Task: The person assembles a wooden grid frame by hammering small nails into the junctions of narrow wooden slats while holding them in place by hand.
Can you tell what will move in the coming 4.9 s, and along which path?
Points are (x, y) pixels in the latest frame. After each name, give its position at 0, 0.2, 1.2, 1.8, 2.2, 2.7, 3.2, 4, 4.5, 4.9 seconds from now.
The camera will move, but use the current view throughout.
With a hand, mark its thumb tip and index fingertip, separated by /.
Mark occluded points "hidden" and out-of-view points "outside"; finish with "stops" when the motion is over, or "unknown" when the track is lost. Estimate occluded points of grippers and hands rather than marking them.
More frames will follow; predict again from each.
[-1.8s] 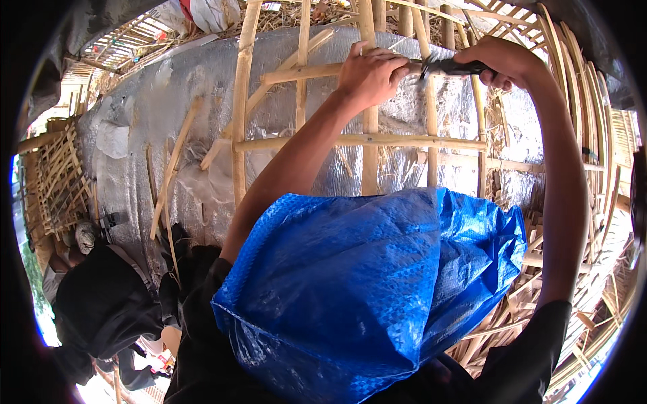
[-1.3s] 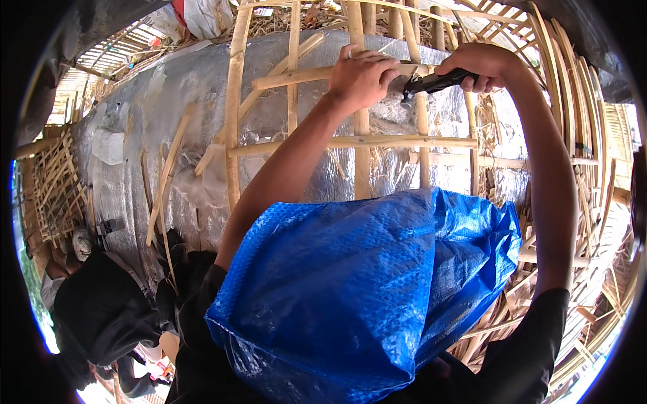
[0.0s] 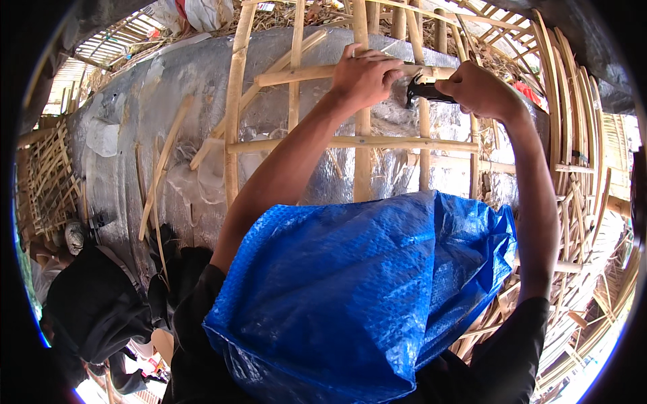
black claw hammer: (429, 92) (428, 93) (427, 111) (429, 102) (453, 91) (457, 73) (450, 50) (445, 108) (441, 140) (450, 127)
left hand: (398, 74)/(398, 64) (397, 74)/(399, 65) (399, 75)/(399, 63) (403, 71)/(402, 66) (410, 71)/(405, 55) (409, 76)/(405, 66) (407, 72)/(402, 62) (405, 76)/(405, 63) (403, 78)/(406, 66) (429, 107)/(406, 65)
right hand: (437, 84)/(454, 101) (438, 90)/(454, 99) (427, 114)/(430, 135) (438, 104)/(451, 121) (456, 77)/(480, 95) (456, 58)/(480, 60) (445, 43)/(471, 32) (464, 112)/(452, 123) (463, 138)/(459, 155) (460, 132)/(448, 137)

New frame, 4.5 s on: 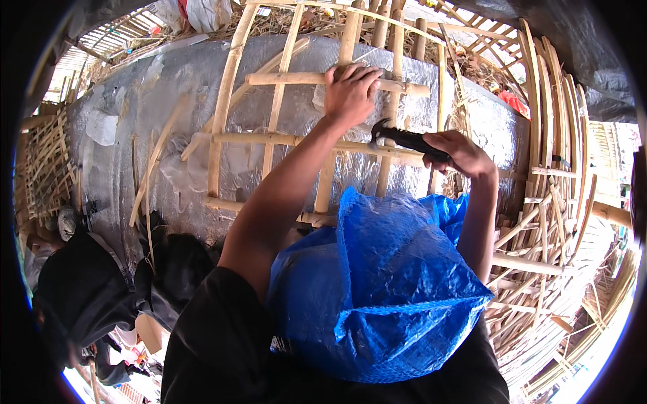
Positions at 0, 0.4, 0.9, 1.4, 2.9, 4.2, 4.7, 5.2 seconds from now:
black claw hammer: (406, 138) (414, 126) (423, 106) (424, 81) (405, 68) (480, 65) (411, 88) (412, 98)
left hand: (375, 82)/(380, 71) (398, 109)/(379, 70) (396, 130)/(380, 68) (395, 132)/(380, 70) (396, 124)/(375, 71) (398, 128)/(382, 74) stops
right hand: (427, 136)/(424, 152) (424, 131)/(412, 134) (437, 101)/(448, 113) (431, 61)/(446, 74) (383, 11)/(391, 30) (515, 15)/(501, 36) (440, 40)/(431, 61) (460, 79)/(444, 89)

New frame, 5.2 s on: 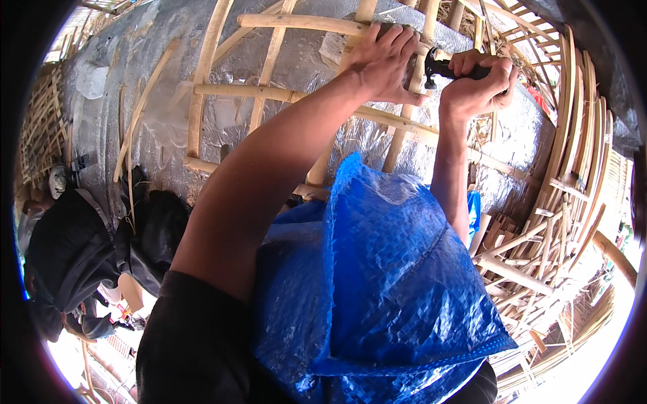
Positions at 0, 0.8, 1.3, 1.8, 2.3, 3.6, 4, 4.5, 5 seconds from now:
black claw hammer: (444, 69) (446, 58) (454, 41) (454, 45) (454, 46) (449, 25) (468, 63) (460, 72) (446, 83)
left hand: (421, 100)/(410, 34) (420, 98)/(411, 35) (424, 99)/(414, 37) (421, 93)/(411, 34) (421, 92)/(410, 34) (424, 93)/(414, 31) (421, 93)/(411, 35) (413, 80)/(414, 24) (415, 85)/(380, 11)
right hand: (508, 62)/(486, 68) (479, 3)/(468, 24) outside outside/(484, 2) (512, 1)/(499, 17) outside (532, 55)/(505, 51) (486, 77)/(472, 81) (469, 96)/(449, 101)

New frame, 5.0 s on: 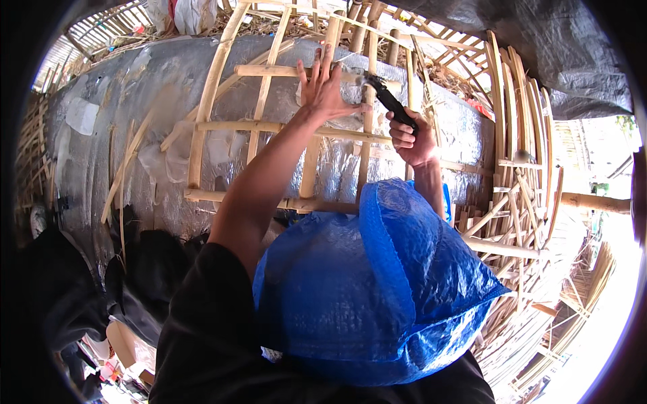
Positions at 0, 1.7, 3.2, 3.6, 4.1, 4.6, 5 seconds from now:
black claw hammer: (390, 102) (399, 77) (405, 87) (398, 103) (391, 95) (381, 103) (389, 90)
right hand: (409, 108)/(395, 114) (416, 64)/(431, 72) (426, 85)/(420, 102) (418, 111)/(397, 112) (386, 108)/(391, 119) (377, 116)/(388, 127) (381, 104)/(388, 111)

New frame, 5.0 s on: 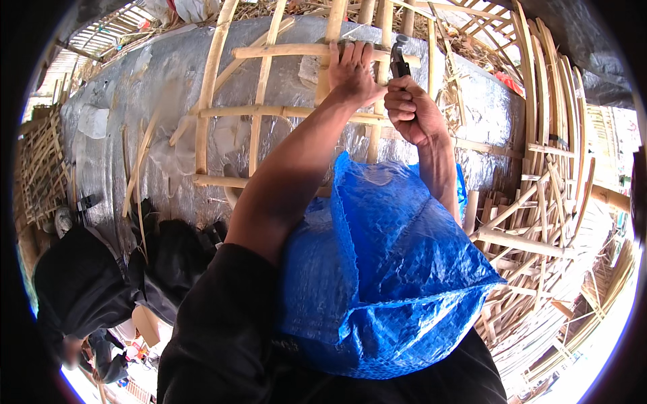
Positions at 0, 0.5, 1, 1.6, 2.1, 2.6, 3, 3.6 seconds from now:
black claw hammer: (399, 67) (404, 118) (472, 193) (426, 99) (409, 125) (403, 126) (416, 128) (409, 121)
left hand: (385, 85)/(365, 43) (394, 87)/(369, 41) (389, 85)/(366, 41) (391, 87)/(373, 46) (394, 81)/(397, 71) (404, 97)/(405, 93) (412, 86)/(414, 65) (195, 126)/(190, 120)
right hand: (392, 84)/(400, 91) (406, 145)/(417, 148) (454, 205)/(462, 214) (427, 119)/(440, 112) (399, 133)/(415, 137) (396, 133)/(411, 122) (402, 134)/(414, 124) (401, 130)/(410, 121)

